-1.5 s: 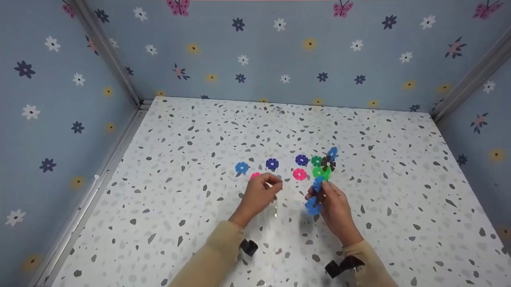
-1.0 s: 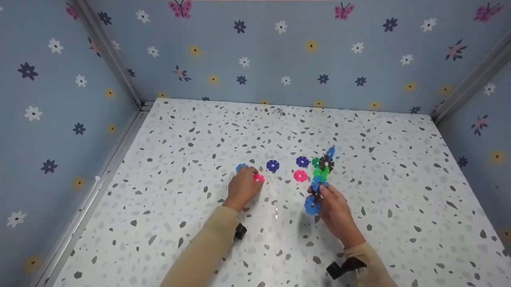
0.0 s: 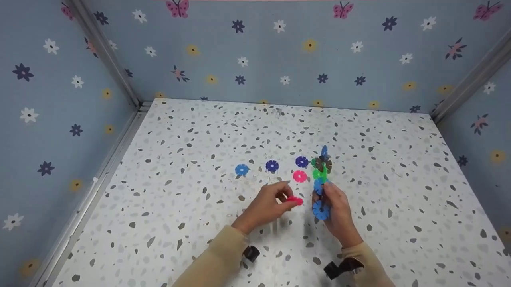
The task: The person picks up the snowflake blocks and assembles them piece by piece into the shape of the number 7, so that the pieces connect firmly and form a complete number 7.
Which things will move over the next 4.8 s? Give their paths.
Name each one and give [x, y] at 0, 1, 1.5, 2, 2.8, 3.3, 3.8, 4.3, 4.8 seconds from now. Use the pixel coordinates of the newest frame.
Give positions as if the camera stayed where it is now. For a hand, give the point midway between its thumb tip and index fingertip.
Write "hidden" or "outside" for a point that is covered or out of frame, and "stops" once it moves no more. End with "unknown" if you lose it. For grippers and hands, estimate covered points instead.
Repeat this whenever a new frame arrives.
chain of blue, brown and green snowflake blocks: [322, 183] [319, 185] [317, 182] [318, 184] [318, 186] [316, 186] [316, 185] [318, 192] [319, 214]
pink snowflake block: [295, 200] [306, 210] [304, 209] [306, 210] [311, 214] [313, 215] [309, 203] [305, 194] [303, 192]
left hand: [290, 197] [298, 208] [297, 207] [300, 209] [304, 212] [306, 212] [303, 204] [297, 186] [258, 171]
right hand: [316, 183] [314, 182] [308, 180] [317, 169] [316, 173] [313, 174] [316, 174] [307, 187] [304, 186]

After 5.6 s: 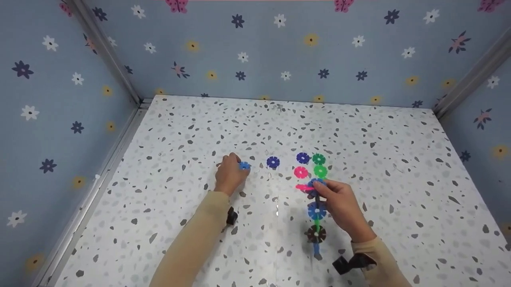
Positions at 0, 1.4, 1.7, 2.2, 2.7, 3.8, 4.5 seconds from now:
light blue snowflake block: [244, 167] [277, 173] [283, 180] [288, 185] [293, 188] [297, 188] [303, 185]
left hand: [239, 162] [273, 170] [279, 179] [285, 181] [286, 186] [288, 187] [294, 184]

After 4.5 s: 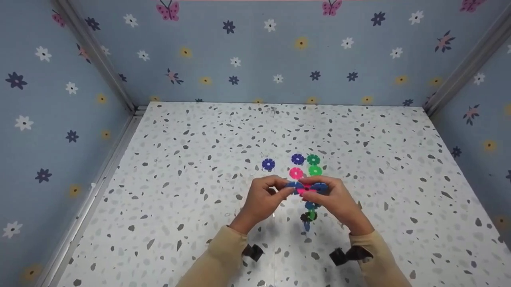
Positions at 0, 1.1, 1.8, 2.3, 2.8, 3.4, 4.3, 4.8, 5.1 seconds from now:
pink snowflake block: [304, 189] [313, 193] [315, 195] [313, 194] [312, 194] [313, 192] [309, 194] stops
dark blue snowflake block: [268, 164] [268, 164] [269, 163] [269, 165] [268, 172] [279, 174] [285, 187] [286, 189] [287, 191]
left hand: [288, 184] [257, 160] [263, 160] [263, 160] [262, 166] [272, 168] [280, 179] [282, 181] [283, 183]

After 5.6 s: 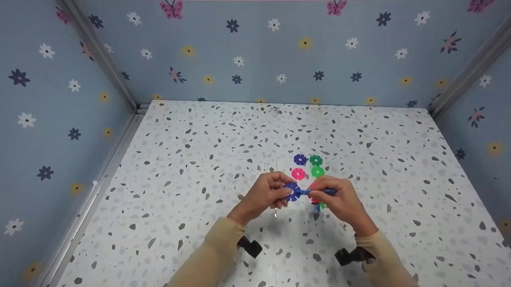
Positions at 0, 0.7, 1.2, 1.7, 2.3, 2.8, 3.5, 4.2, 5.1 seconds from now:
chain of blue, brown and green snowflake blocks: [318, 206] [334, 194] [336, 197] [335, 204] [333, 205] stops
pink snowflake block: [314, 199] [331, 184] [332, 186] [331, 190] [329, 191] [330, 191] [330, 192] [327, 199] [328, 200]
light blue snowflake block: [304, 192] [322, 174] [323, 176] [321, 182] [319, 183] [319, 184] [318, 185] [316, 191] [317, 192]
dark blue snowflake block: [292, 192] [309, 173] [310, 173] [309, 178] [306, 180] [306, 181] [306, 183] [305, 192] [306, 192]
pink snowflake block: [299, 174] [299, 174] [299, 174] [297, 173] [294, 183] [289, 179] [287, 180] [290, 189] [294, 188]
left hand: [288, 184] [296, 159] [289, 165] [291, 169] [289, 176] [282, 171] [281, 174] [282, 188] [286, 188]
right hand: [303, 189] [319, 173] [322, 172] [321, 175] [318, 176] [318, 177] [318, 178] [313, 187] [314, 187]

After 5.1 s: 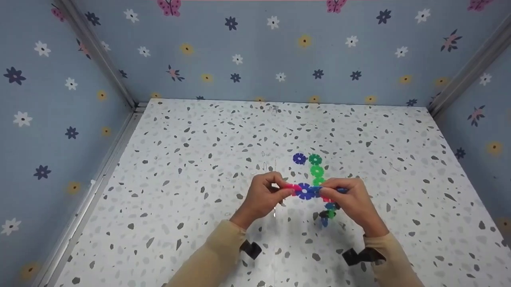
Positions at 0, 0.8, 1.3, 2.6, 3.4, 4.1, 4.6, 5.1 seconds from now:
chain of blue, brown and green snowflake blocks: [331, 207] [338, 203] [339, 205] [335, 203] [333, 201] [320, 204] [305, 201] [330, 174]
pink snowflake block: [327, 199] [336, 192] [339, 193] [335, 191] [334, 193] [331, 194] hidden hidden
light blue snowflake block: [316, 191] [328, 183] [330, 183] [328, 182] [326, 183] [321, 192] hidden hidden
dark blue snowflake block: [305, 191] [317, 181] [319, 181] [316, 178] [314, 180] [311, 188] [313, 193] [318, 197]
pink snowflake block: [292, 188] [303, 176] [306, 175] [303, 173] [301, 175] [300, 183] [305, 192] [306, 197]
light green snowflake block: [319, 182] hidden hidden [301, 183] [278, 169] [283, 175] [288, 181] [290, 188]
left hand: [285, 187] [296, 161] [314, 177] [293, 174] [270, 162] [276, 168] [281, 174] [284, 184]
right hand: [313, 187] [326, 178] [328, 178] [326, 176] [324, 178] [312, 186] [302, 187] [303, 199]

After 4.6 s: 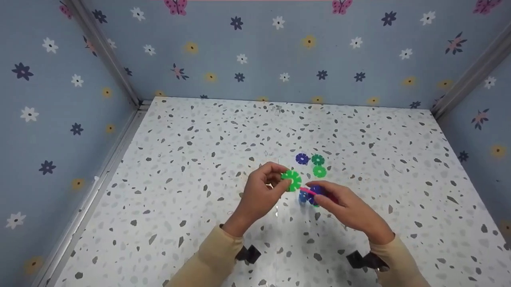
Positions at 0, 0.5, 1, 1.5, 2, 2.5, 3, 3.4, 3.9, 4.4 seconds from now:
chain of blue, brown and green snowflake blocks: [308, 200] [333, 174] [344, 181] [345, 187] [351, 188] [361, 188] [370, 190] [363, 185] [360, 205] [356, 228]
dark blue snowflake block: [315, 193] [321, 197] [318, 202] [320, 206] [323, 207] [330, 206] [340, 203] [342, 200] [349, 197] [355, 199]
pink snowflake block: [308, 191] [309, 196] [305, 200] [306, 205] [310, 206] [316, 202] [328, 200] [331, 199] [341, 200] [342, 195]
light green snowflake block: [291, 180] [293, 187] [289, 195] [296, 202] [301, 203] [308, 200] [317, 192] [321, 191] [328, 194] [328, 190]
dark blue snowflake block: [303, 159] [303, 159] [303, 159] [303, 159] [303, 159] [303, 159] [303, 159] [302, 159] [303, 163] [296, 172]
left hand: [284, 173] [287, 183] [285, 193] [290, 201] [296, 201] [298, 197] [304, 175] [294, 155] [297, 158] [290, 166]
right hand: [305, 187] [306, 199] [305, 206] [306, 211] [309, 212] [307, 200] [314, 194] [318, 192] [322, 189] [322, 189]

